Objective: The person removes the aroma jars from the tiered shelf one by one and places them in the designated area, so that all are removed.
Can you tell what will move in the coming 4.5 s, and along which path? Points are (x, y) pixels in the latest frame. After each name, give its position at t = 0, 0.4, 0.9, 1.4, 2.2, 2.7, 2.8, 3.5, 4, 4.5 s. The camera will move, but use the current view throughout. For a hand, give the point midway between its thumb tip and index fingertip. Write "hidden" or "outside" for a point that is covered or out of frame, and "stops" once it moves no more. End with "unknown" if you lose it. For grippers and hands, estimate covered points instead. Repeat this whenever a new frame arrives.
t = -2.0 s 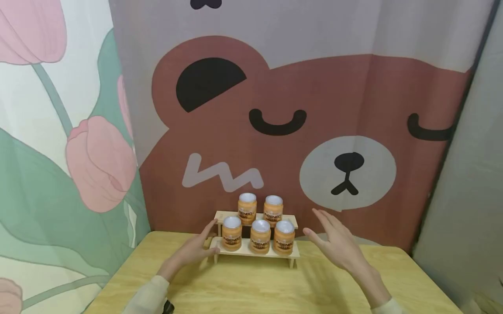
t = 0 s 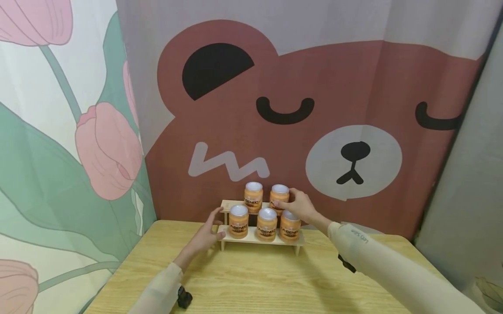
orange aroma jar: (279, 198) (280, 198) (283, 195) (297, 192) (328, 199) (346, 206) (348, 207) (374, 222) (386, 228) (388, 234)
right hand: (281, 198) (282, 195) (285, 192) (297, 189) (330, 196) (348, 202) (351, 204) (376, 217) (390, 225) (393, 230)

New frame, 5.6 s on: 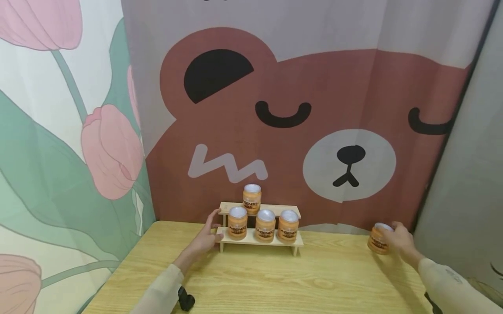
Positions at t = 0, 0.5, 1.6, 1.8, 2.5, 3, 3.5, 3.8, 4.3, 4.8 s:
orange aroma jar: (251, 200) (251, 200) (251, 200) (251, 200) (251, 200) (251, 200) (252, 199) (252, 199) (254, 198) (262, 197)
right hand: (390, 224) (373, 204) (309, 190) (301, 190) (272, 194) (259, 201) (254, 200) (254, 199) (255, 199) (264, 197)

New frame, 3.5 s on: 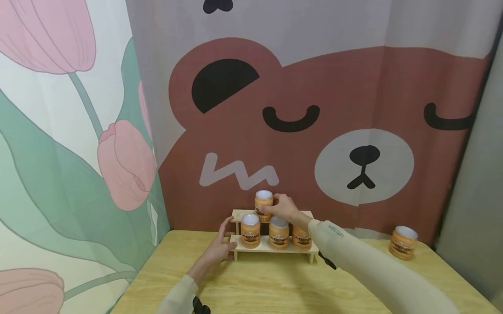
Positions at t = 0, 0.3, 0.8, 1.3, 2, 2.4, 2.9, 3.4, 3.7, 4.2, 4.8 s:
orange aroma jar: (264, 205) (264, 205) (265, 204) (274, 202) (292, 202) (308, 203) (332, 207) (352, 220) (362, 229) (377, 239) (383, 242)
right hand: (266, 206) (266, 205) (267, 204) (276, 203) (296, 204) (311, 205) (334, 207) (356, 220) (367, 228) (383, 238) (387, 239)

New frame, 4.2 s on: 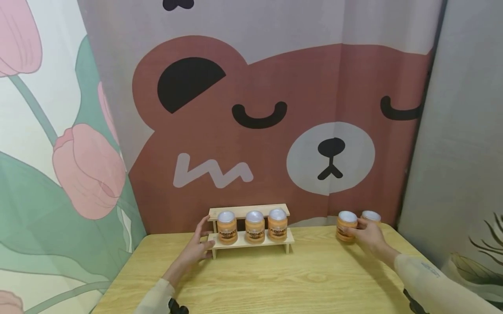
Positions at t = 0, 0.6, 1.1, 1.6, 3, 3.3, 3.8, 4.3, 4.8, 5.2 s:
right hand: (351, 224) (354, 225) (354, 228) (358, 226) (302, 213) (295, 213) (283, 217) (279, 222) stops

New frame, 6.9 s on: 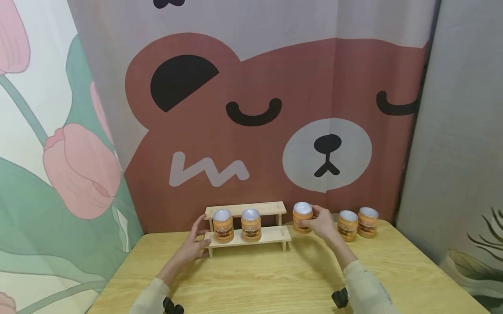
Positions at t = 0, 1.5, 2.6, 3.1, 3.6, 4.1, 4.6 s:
orange aroma jar: (303, 218) (324, 227) stops
right hand: (304, 215) (326, 224) (315, 208) (285, 211) (263, 223) (253, 223) (252, 222)

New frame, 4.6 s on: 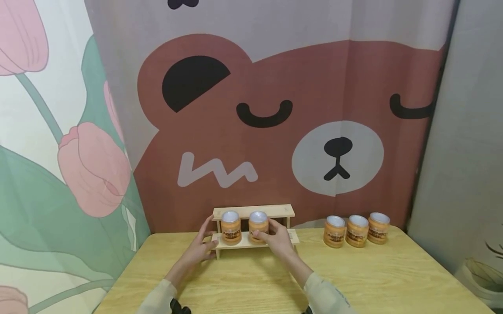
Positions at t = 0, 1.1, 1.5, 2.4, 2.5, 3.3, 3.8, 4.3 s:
orange aroma jar: (259, 227) (266, 222) (272, 218) (302, 214) (305, 214) (309, 220) (309, 228) (309, 231)
right hand: (261, 224) (267, 219) (273, 217) (304, 212) (307, 212) (312, 219) (313, 227) (312, 229)

